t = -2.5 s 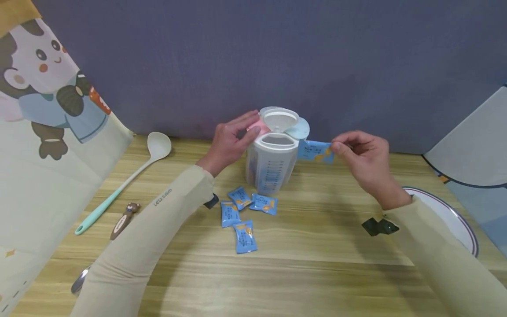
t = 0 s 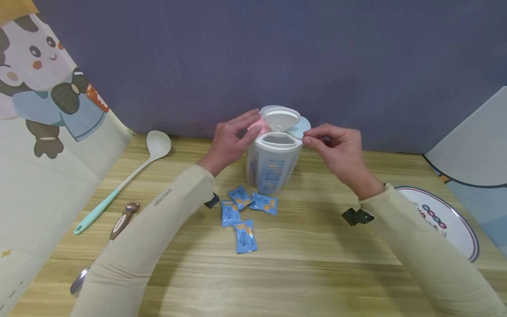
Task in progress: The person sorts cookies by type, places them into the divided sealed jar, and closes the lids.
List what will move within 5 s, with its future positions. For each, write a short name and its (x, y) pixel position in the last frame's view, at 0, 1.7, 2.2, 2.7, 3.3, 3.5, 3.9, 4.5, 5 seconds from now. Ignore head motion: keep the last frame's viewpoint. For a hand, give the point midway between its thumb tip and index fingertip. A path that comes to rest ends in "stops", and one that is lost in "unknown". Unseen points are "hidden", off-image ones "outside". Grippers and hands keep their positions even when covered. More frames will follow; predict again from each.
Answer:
blue cookie packet: (265, 204) (265, 204) (265, 201) (267, 202) (270, 206) (271, 206) (277, 201) (285, 197) (290, 185)
right hand: (308, 138) (279, 201) (278, 202) (280, 205) (284, 208) (285, 207) (290, 201) (300, 191) (303, 177)

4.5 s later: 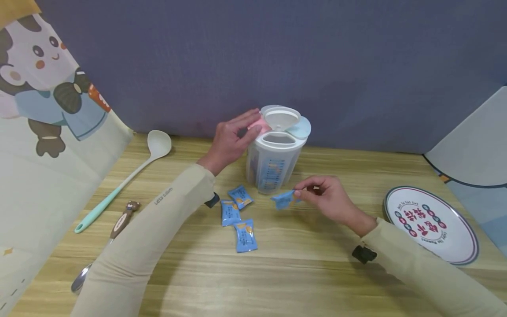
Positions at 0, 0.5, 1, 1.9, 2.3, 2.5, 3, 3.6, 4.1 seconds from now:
blue cookie packet: (284, 199) (289, 188) (296, 167) (296, 127) (292, 127) (290, 129) (286, 133) hidden hidden
right hand: (299, 193) (302, 180) (311, 155) (314, 110) (308, 111) (305, 114) (298, 118) (299, 124) unknown

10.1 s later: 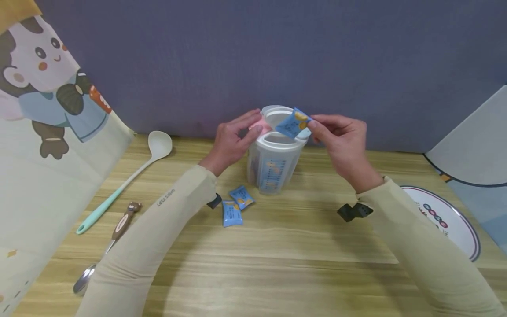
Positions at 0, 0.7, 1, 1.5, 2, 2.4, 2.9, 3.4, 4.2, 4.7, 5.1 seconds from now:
blue cookie packet: (293, 124) (288, 134) hidden hidden hidden hidden hidden hidden hidden hidden hidden
right hand: (313, 121) (303, 129) (302, 132) (301, 140) (290, 164) (271, 187) (259, 200) (254, 205) (253, 205) (254, 204) (260, 204)

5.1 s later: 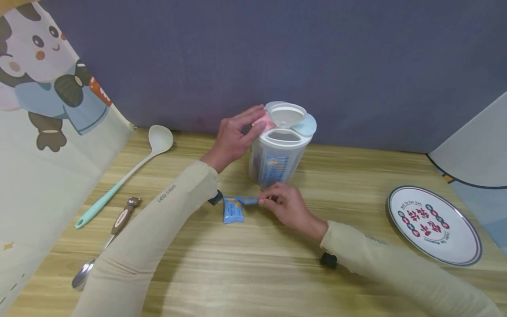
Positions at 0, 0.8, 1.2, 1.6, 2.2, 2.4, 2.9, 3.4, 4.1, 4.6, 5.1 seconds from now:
blue cookie packet: (248, 201) (271, 206) (279, 192) (287, 173) (300, 129) (300, 123) (294, 128) (293, 131) hidden hidden hidden
right hand: (262, 202) (285, 200) (296, 185) (307, 165) (324, 124) (325, 117) (313, 121) (308, 122) (304, 123) (307, 130) (288, 164)

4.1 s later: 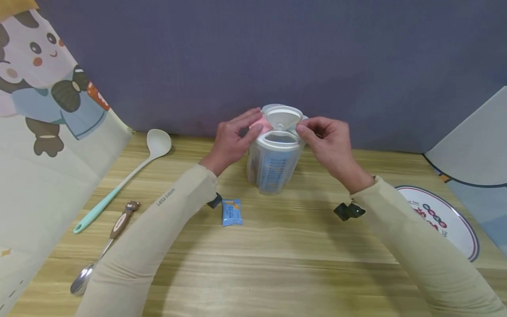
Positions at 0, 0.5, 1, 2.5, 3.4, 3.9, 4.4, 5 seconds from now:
blue cookie packet: (232, 212) (232, 212) (232, 212) (230, 213) (231, 214) (230, 216) (241, 209) (265, 194)
right hand: (300, 126) (303, 133) (284, 167) (239, 217) (237, 222) (240, 221) (253, 211) (280, 189)

